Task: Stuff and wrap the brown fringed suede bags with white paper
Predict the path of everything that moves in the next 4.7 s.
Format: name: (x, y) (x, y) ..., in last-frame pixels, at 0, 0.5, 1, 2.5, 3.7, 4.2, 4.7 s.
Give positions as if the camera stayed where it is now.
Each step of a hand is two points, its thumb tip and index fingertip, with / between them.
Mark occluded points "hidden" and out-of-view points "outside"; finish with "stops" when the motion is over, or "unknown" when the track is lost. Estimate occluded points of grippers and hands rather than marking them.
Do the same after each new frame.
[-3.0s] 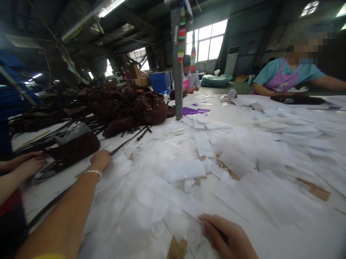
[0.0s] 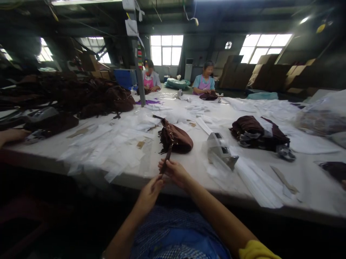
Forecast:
long translucent white paper sleeve: hidden hidden hidden (114, 154) hidden hidden outside
left hand: (162, 182)/(162, 176) (157, 183)/(160, 181) (131, 224)/(130, 239) (133, 157)/(127, 164) unknown
right hand: (165, 160)/(164, 159) (162, 162)/(161, 159) (165, 170)/(162, 156) (151, 155)/(151, 160) (149, 163)/(148, 167) (149, 162)/(148, 165) (136, 179)/(134, 181)

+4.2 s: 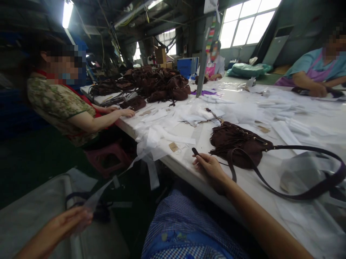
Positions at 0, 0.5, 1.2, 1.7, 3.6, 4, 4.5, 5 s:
brown fringed suede bag with long strap: (239, 145) (235, 146) (227, 141) (229, 142) (229, 149) (234, 148) stops
long translucent white paper sleeve: hidden (118, 193) (154, 154) (159, 149) hidden (133, 180) (139, 192) (149, 184)
right hand: (195, 156)/(193, 158) (179, 167)/(177, 167) (162, 165)/(160, 164) (213, 112)/(215, 114) (150, 160)/(148, 164) (158, 192)/(155, 198) (161, 199)/(158, 205) (163, 207)/(163, 219)

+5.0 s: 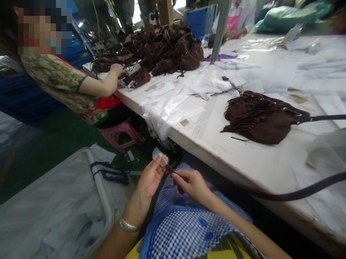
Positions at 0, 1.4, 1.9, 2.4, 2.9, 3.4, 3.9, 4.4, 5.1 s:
brown fringed suede bag with long strap: (262, 118) (245, 120) (228, 121) (230, 120) (265, 116) (276, 118) (254, 119) (253, 116) (230, 119)
long translucent white paper sleeve: (158, 156) (136, 152) (133, 156) (152, 158) (163, 163) (175, 169) (175, 158) (183, 159) (188, 151)
left hand: (161, 156)/(161, 156) (151, 161)/(153, 159) (146, 156)/(147, 155) (153, 164)/(153, 162) unknown
right hand: (172, 176)/(172, 186) (166, 174)/(161, 152) (168, 167)/(160, 148) (169, 160)/(165, 164) (187, 167)/(189, 171) (194, 161)/(184, 152) (201, 154)/(201, 156) (204, 154)/(207, 158) (211, 151)/(205, 147)

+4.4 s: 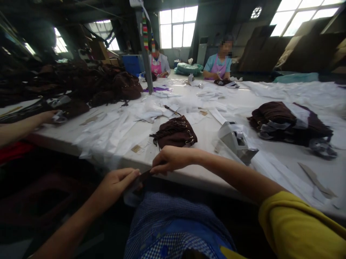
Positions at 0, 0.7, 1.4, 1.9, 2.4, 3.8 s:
brown fringed suede bag with long strap: (175, 134) (165, 138) (161, 138) (159, 140) (159, 140) (162, 142)
long translucent white paper sleeve: (133, 191) (138, 180) (136, 177) (141, 172) (138, 172) (151, 168)
left hand: (143, 173)/(142, 185) (146, 169)/(140, 182) (147, 159)/(148, 170) (148, 160)/(149, 169) (145, 152)/(146, 158) (159, 161)/(157, 169)
right hand: (150, 177)/(155, 179) (160, 169)/(156, 168) (154, 161)/(138, 154) (154, 164)/(140, 155) (147, 168)/(142, 158) (161, 161)/(160, 165)

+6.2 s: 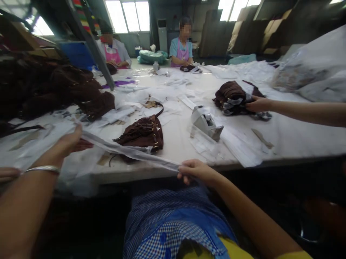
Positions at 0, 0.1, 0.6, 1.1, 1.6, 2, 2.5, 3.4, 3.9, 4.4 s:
long translucent white paper sleeve: (132, 153) (131, 148) (114, 144) (104, 149) (103, 152) (100, 154) (98, 153) (104, 150) stops
right hand: (179, 169)/(180, 177) (175, 163)/(176, 170) (188, 140)/(178, 142) (158, 149)/(158, 156) (164, 152)/(161, 156) (181, 143)/(183, 137) (183, 150)/(176, 148) (185, 148)/(186, 148) (179, 154)/(178, 153) (179, 155)/(176, 156)

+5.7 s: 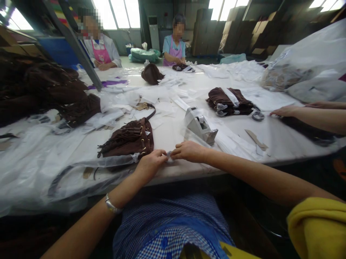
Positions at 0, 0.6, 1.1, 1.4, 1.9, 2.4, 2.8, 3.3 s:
long translucent white paper sleeve: (86, 165) (87, 167) (89, 165) (90, 166) (97, 171) (111, 178) (116, 180) (124, 176)
left hand: (163, 162)/(167, 160) (162, 161)/(167, 159) (165, 164)/(172, 161) (165, 161)/(168, 159) (162, 161)/(165, 160) (165, 166)/(170, 161) (168, 167)/(169, 159) (168, 168)/(169, 158)

